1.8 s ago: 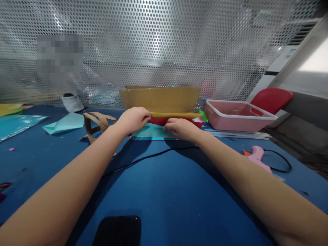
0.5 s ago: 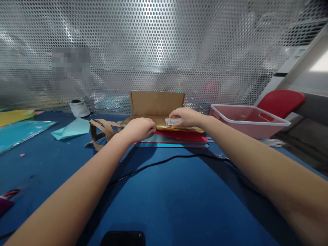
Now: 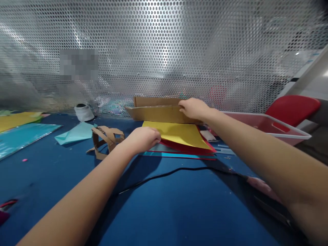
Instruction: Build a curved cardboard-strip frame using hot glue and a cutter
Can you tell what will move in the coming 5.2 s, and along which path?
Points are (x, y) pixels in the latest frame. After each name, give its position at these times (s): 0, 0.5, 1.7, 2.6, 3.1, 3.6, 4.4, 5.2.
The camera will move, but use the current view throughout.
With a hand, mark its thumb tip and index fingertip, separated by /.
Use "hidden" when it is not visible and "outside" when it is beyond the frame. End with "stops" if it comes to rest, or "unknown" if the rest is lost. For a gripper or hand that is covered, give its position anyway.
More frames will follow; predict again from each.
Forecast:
left hand: (156, 140)/(156, 143) (156, 135)/(157, 138) (158, 133)/(161, 134) (151, 133)/(158, 135) (160, 138)/(157, 138) (167, 141)/(159, 136) (159, 136)/(159, 135) (152, 136)/(163, 134)
right hand: (181, 110)/(179, 108) (176, 103)/(177, 98) (179, 163)/(174, 159) (182, 160)/(186, 152) (181, 157)/(177, 149) (187, 144)/(177, 141) (188, 144)/(178, 143) (181, 156)/(179, 146)

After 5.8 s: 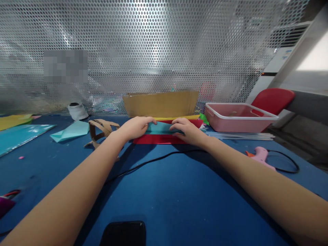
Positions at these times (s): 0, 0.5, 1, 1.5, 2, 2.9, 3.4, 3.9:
left hand: (146, 125)/(156, 123) (145, 123)/(154, 123) (156, 133)/(155, 124) (153, 127)/(154, 126) (154, 131)/(155, 127) (149, 131)/(155, 127) (147, 131)/(153, 133) (146, 130)/(154, 131)
right hand: (173, 133)/(169, 133) (175, 141)/(169, 137) (174, 143)/(169, 138) (173, 130)/(170, 133) (174, 129)/(173, 133) (173, 130)/(173, 134) (171, 133)/(170, 136) (175, 137)/(169, 138)

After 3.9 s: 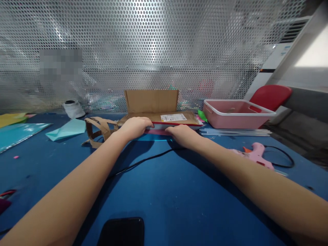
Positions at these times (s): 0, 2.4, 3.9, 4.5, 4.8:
large cardboard sheet with shipping label: (159, 118) (154, 109) hidden (155, 63) (155, 44)
pink paper sheet: (160, 133) (197, 173) stops
left hand: (144, 127)/(153, 129) (154, 140)/(151, 138) (154, 134)/(154, 137) (151, 137)/(155, 138) (151, 137)/(154, 138)
right hand: (173, 134)/(167, 135) (169, 113)/(169, 108) unknown

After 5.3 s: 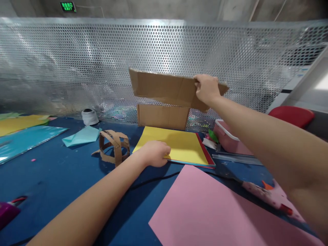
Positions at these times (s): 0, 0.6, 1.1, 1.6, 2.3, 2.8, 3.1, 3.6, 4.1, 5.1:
large cardboard sheet with shipping label: (173, 90) (179, 91) (176, 75) (177, 96) (185, 109) (198, 119) (199, 117) (207, 121) stops
small rectangular cardboard panel: (163, 117) (163, 117) (164, 116) (165, 117) (165, 116) (165, 118) (166, 118) (169, 118) (168, 124) (168, 124)
pink paper sheet: (213, 215) (213, 215) (213, 215) (213, 215) (213, 215) (213, 215) (213, 215) (213, 215) outside outside
left hand: (166, 161)/(167, 158) (163, 130)/(161, 125) (160, 120)/(157, 104) (162, 117)/(160, 111) (160, 121)/(159, 106) (164, 119)/(161, 105) (167, 124)/(166, 109) (167, 127)/(168, 110) (214, 225)/(210, 209) (143, 191)/(183, 207)
right hand: (198, 84)/(192, 83) (202, 85)/(196, 84) (208, 77)/(202, 73) (195, 88)/(191, 87) (183, 108)/(184, 103) (181, 112)/(183, 108) (182, 109)/(182, 104) (183, 123)/(179, 118) outside outside

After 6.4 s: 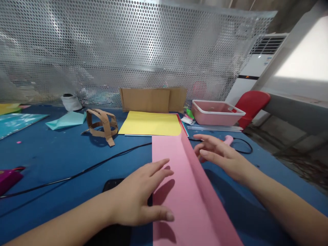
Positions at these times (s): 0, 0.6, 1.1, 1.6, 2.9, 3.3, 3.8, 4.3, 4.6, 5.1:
pink paper sheet: (182, 188) (161, 178) (177, 183) (196, 184) (184, 187) (177, 187) (171, 188) stops
left hand: (174, 212)/(174, 172) (153, 152)/(148, 144) (165, 212)/(171, 152) (169, 203)/(178, 189) (179, 243)/(183, 187) outside/(183, 196) (170, 213)/(180, 192) (186, 224)/(189, 210) (185, 220)/(190, 209) (186, 227)/(192, 206)
right hand: (199, 150)/(193, 139) (189, 179)/(172, 165) (201, 150)/(181, 144) (199, 151)/(203, 151) (197, 159)/(194, 155) (200, 168)/(187, 153) (193, 194)/(179, 171) (190, 206)/(178, 172) (190, 209)/(177, 172) (191, 222)/(177, 173)

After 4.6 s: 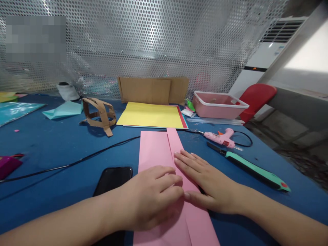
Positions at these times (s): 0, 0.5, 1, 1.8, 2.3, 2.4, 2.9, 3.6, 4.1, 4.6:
pink paper sheet: (167, 178) (168, 178) (168, 180) (167, 179) (165, 172) (165, 172) (165, 172) (167, 180) (166, 177) (158, 173)
green and black utility knife: (252, 169) (252, 169) (252, 169) (252, 169) (252, 169) (252, 169) (252, 169) (252, 169) (243, 163) hidden
left hand: (178, 207)/(184, 197) (179, 213)/(186, 194) (175, 209)/(185, 195) (175, 211)/(186, 196) (173, 210)/(185, 195) (173, 212)/(186, 195) (173, 211)/(186, 194) (174, 218)/(188, 197) (152, 148)/(143, 136) (137, 127)/(147, 123)
right hand: (184, 197)/(173, 162) (184, 208)/(173, 163) (211, 208)/(194, 193) (210, 211)/(185, 186) (198, 172)/(183, 162) (192, 161)/(179, 152) (177, 141)/(172, 135) (214, 242)/(187, 180) (230, 163)/(230, 157) unknown

